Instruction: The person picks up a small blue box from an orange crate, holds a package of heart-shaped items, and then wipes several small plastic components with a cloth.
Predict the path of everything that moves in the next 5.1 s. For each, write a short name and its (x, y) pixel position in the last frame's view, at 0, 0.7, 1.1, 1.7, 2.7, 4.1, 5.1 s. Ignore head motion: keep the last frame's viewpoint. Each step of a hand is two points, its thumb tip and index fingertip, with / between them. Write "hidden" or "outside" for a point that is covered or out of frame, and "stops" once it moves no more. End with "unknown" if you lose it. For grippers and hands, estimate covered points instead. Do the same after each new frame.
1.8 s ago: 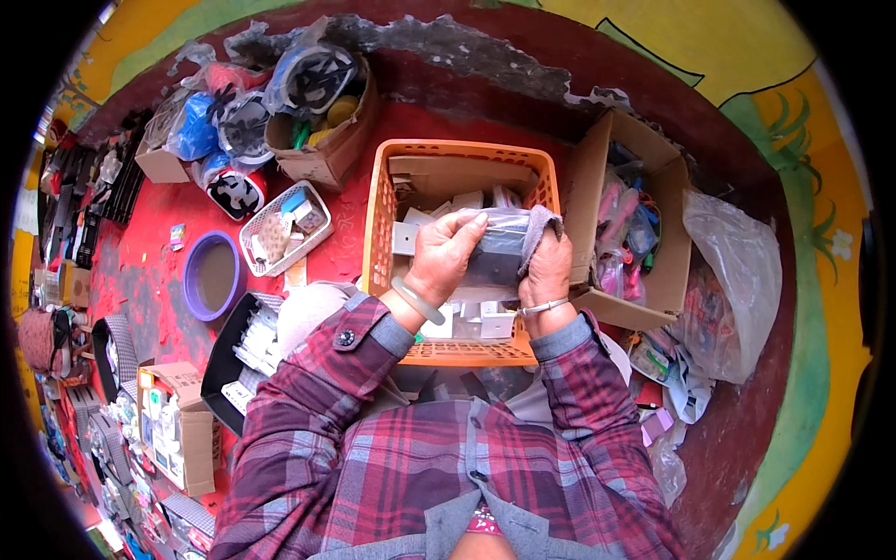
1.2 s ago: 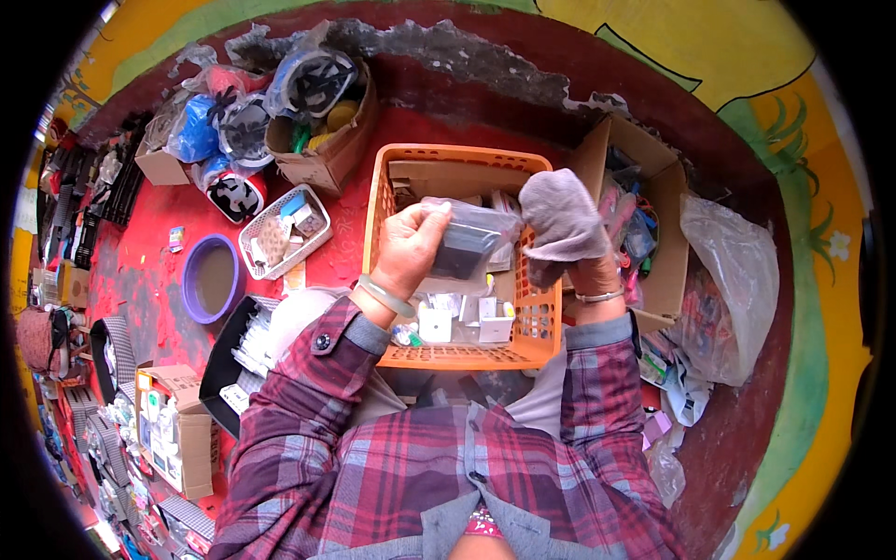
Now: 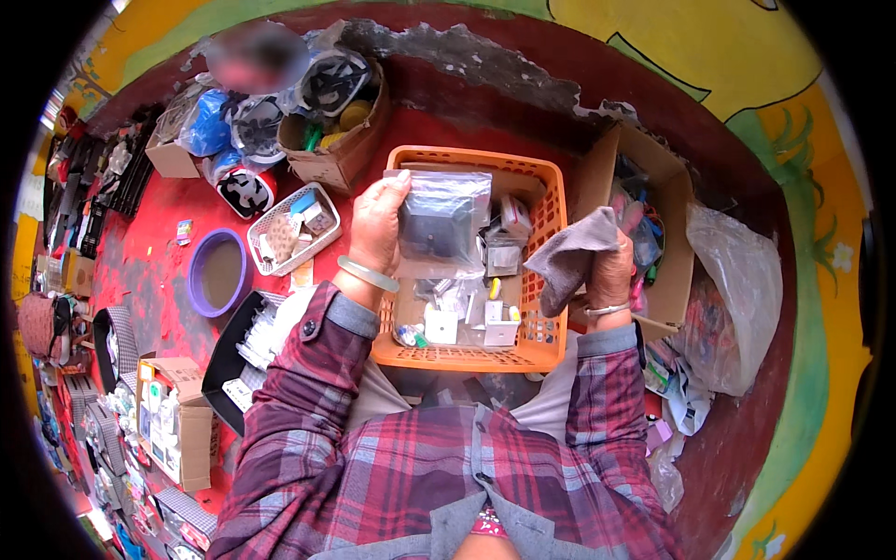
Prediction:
blue and black square item in clear plastic bag: (441, 224) (485, 256) (511, 237) (492, 210) (513, 230) (487, 239) (507, 232)
grey wiping cloth: (571, 253) (523, 235) (560, 230) (524, 248) (561, 231) (572, 231) (554, 229)
left hand: (404, 176)/(416, 180) (457, 206)/(477, 213) (481, 219)/(494, 215) (492, 230)/(491, 205) (502, 257)/(506, 228) (478, 244)/(487, 214) (517, 259)/(524, 231)
right hand: (598, 220)/(580, 221) (519, 227)/(509, 221) (557, 222)/(543, 217) (540, 223)/(519, 215) (561, 218)/(552, 209) (595, 220)/(572, 204) (551, 212)/(544, 207)

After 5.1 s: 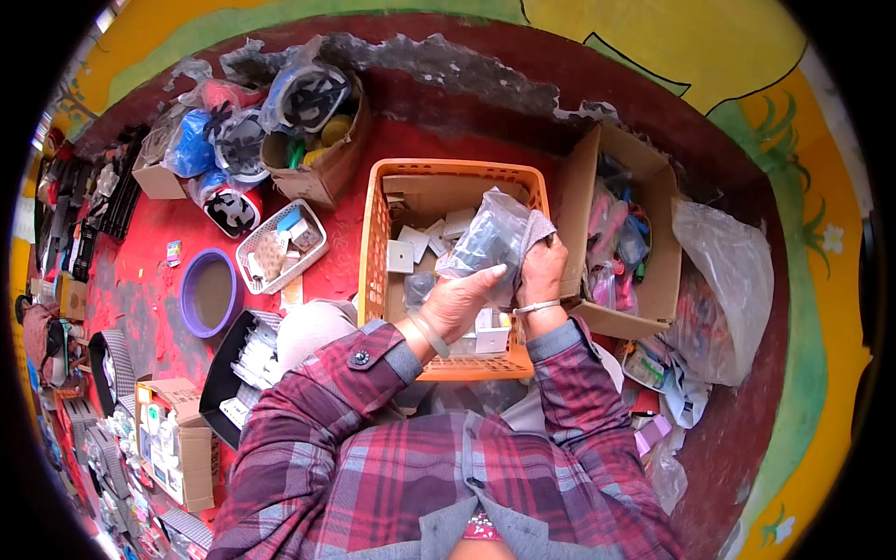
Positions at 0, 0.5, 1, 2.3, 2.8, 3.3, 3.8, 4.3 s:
blue and black square item in clear plastic bag: (489, 241) (478, 239) (487, 254) (448, 219) (483, 228) (495, 233) (463, 220) (479, 245)
grey wiping cloth: (536, 235) (543, 261) (522, 256) (552, 232) (499, 283) (532, 259) (580, 217) (497, 248)
left hand: (499, 268)/(505, 239) (478, 268)/(486, 239) (499, 284)/(510, 263) (427, 229)/(444, 199) (477, 250)/(485, 219) (496, 260)/(503, 233) (463, 242)/(473, 213) (496, 291)/(510, 267)
right hand: (533, 218)/(525, 213) (528, 244)/(528, 201) (520, 226)/(520, 224) (599, 222)/(558, 206) (517, 230)/(499, 211) (538, 222)/(532, 205) (625, 211)/(595, 187) (499, 234)/(496, 202)

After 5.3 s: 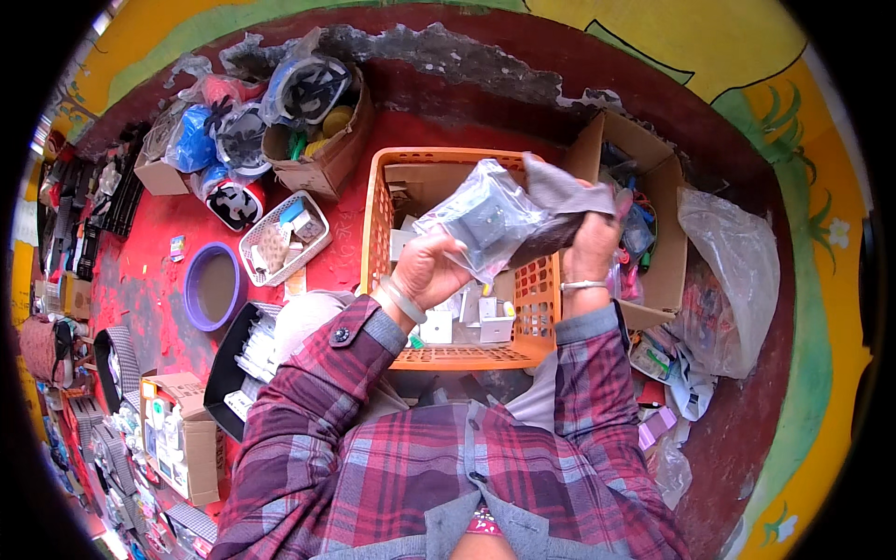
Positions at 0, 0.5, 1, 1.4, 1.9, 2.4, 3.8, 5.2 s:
blue and black square item in clear plastic bag: (483, 220) (463, 192) (440, 183) (466, 208) (441, 186) (479, 211) (485, 254) (488, 248)
grey wiping cloth: (564, 204) (452, 268) (529, 247) (500, 229) (465, 287) (486, 239) (515, 219) (540, 219)
left hand: (466, 234)/(492, 202) (416, 195)/(462, 192) (390, 177)/(436, 157) (427, 195)/(476, 181) (399, 180)/(447, 169) (454, 210)/(501, 203) (463, 223)/(500, 215) (476, 229)/(495, 224)
right hand: (590, 191)/(573, 181) (443, 263)/(443, 219) (577, 207)/(541, 198) (487, 223)/(508, 187) (489, 256)/(459, 238) (478, 234)/(489, 189) (510, 209)/(511, 185) (532, 212)/(505, 209)

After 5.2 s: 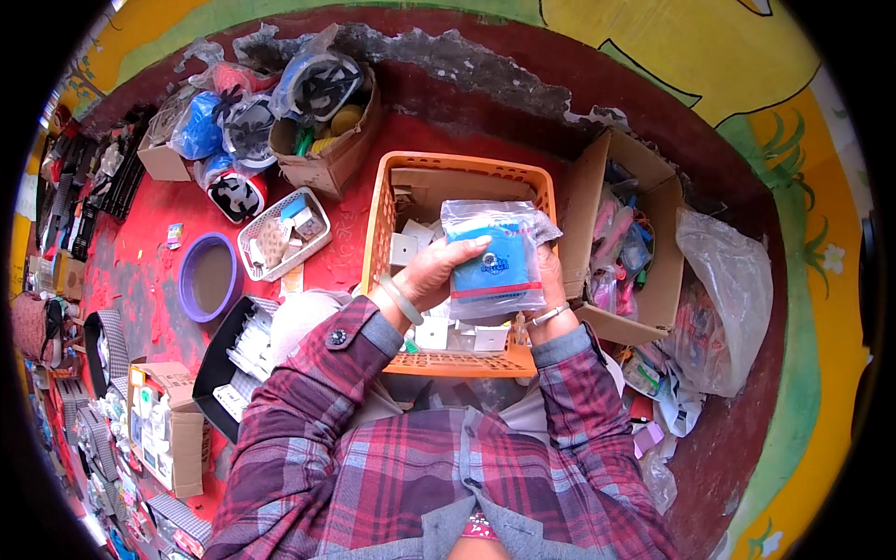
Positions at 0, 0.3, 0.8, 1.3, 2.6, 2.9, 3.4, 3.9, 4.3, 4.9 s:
blue and black square item in clear plastic bag: (493, 258) (474, 250) (477, 263) (475, 266) (455, 237) (440, 223) (464, 224) (458, 238) (452, 235) (468, 248)
grey wiping cloth: (545, 232) (581, 229) (499, 247) (490, 252) (535, 262) (555, 229) (436, 263) (554, 225) (559, 243) (524, 253)
left hand: (484, 239)/(501, 235) (474, 246)/(484, 225) (487, 280)/(502, 241) (490, 280)/(502, 251) (415, 187)/(461, 193) (424, 212)/(439, 188) (427, 210)/(458, 205) (431, 210)/(460, 204) (431, 213)/(459, 198) (458, 228)/(479, 217)
right hand: (538, 225)/(511, 220) (602, 212)/(590, 199) (503, 249)/(501, 232) (494, 251)/(494, 233) (545, 224)/(542, 215) (576, 224)/(577, 200) (444, 274)/(434, 240) (580, 209)/(568, 195) (623, 214)/(581, 192) (540, 231)/(512, 218)

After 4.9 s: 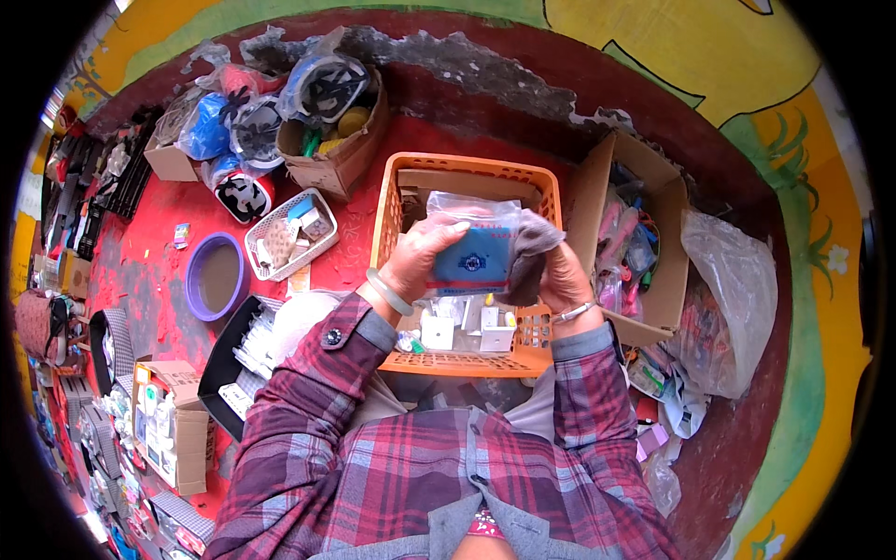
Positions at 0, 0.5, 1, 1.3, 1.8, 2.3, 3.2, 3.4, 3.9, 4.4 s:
blue and black square item in clear plastic bag: (473, 246) (485, 258) (452, 228) (471, 239) (487, 242) (492, 246) (473, 221) (469, 224) (471, 222) (415, 183)
grey wiping cloth: (529, 252) (523, 241) (578, 238) (523, 265) (527, 235) (527, 231) (510, 259) (508, 239) (518, 255) (568, 248)
left hand: (463, 226)/(485, 216) (480, 233)/(495, 232) (428, 195)/(454, 195) (448, 207)/(473, 207) (482, 232)/(488, 223) (488, 239)/(497, 231) (465, 213)/(475, 206) (463, 216)/(474, 210) (461, 209)/(474, 204) (391, 179)/(406, 171)
right hand: (544, 230)/(517, 217) (522, 232)/(514, 223) (628, 215)/(602, 203) (539, 234)/(513, 222) (528, 227)/(510, 222) (523, 226)/(528, 229) (521, 231)/(502, 227) (503, 235)/(504, 239) (520, 230)/(512, 230) (616, 230)/(588, 215)

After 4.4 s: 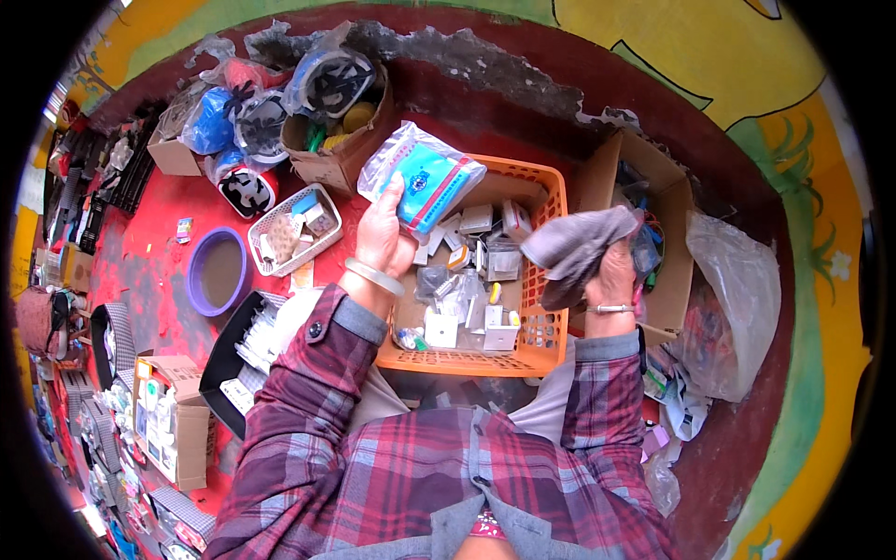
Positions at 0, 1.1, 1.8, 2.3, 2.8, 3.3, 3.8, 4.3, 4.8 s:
blue and black square item in clear plastic bag: (421, 179) (498, 260) (482, 240) (482, 241) (495, 245) (476, 221) (476, 213) (482, 228) (483, 241)
grey wiping cloth: (575, 248) (544, 228) (585, 243) (537, 254) (540, 237) (574, 251) (518, 264) (531, 249) (571, 243)
left hand: (397, 176)/(412, 167) (498, 246)/(513, 230) (479, 234)/(489, 217) (475, 230)/(486, 216) (492, 250)/(502, 224) (467, 231)/(477, 202) (473, 225)/(478, 197) (480, 235)/(488, 213) (476, 246)/(485, 222)
right hand: (623, 231)/(595, 215) (541, 227)/(534, 218) (614, 220)/(605, 210) (539, 235)/(518, 220) (535, 231)/(529, 227) (608, 214)/(590, 223) (542, 235)/(521, 218) (533, 230)/(526, 228) (603, 225)/(574, 211)

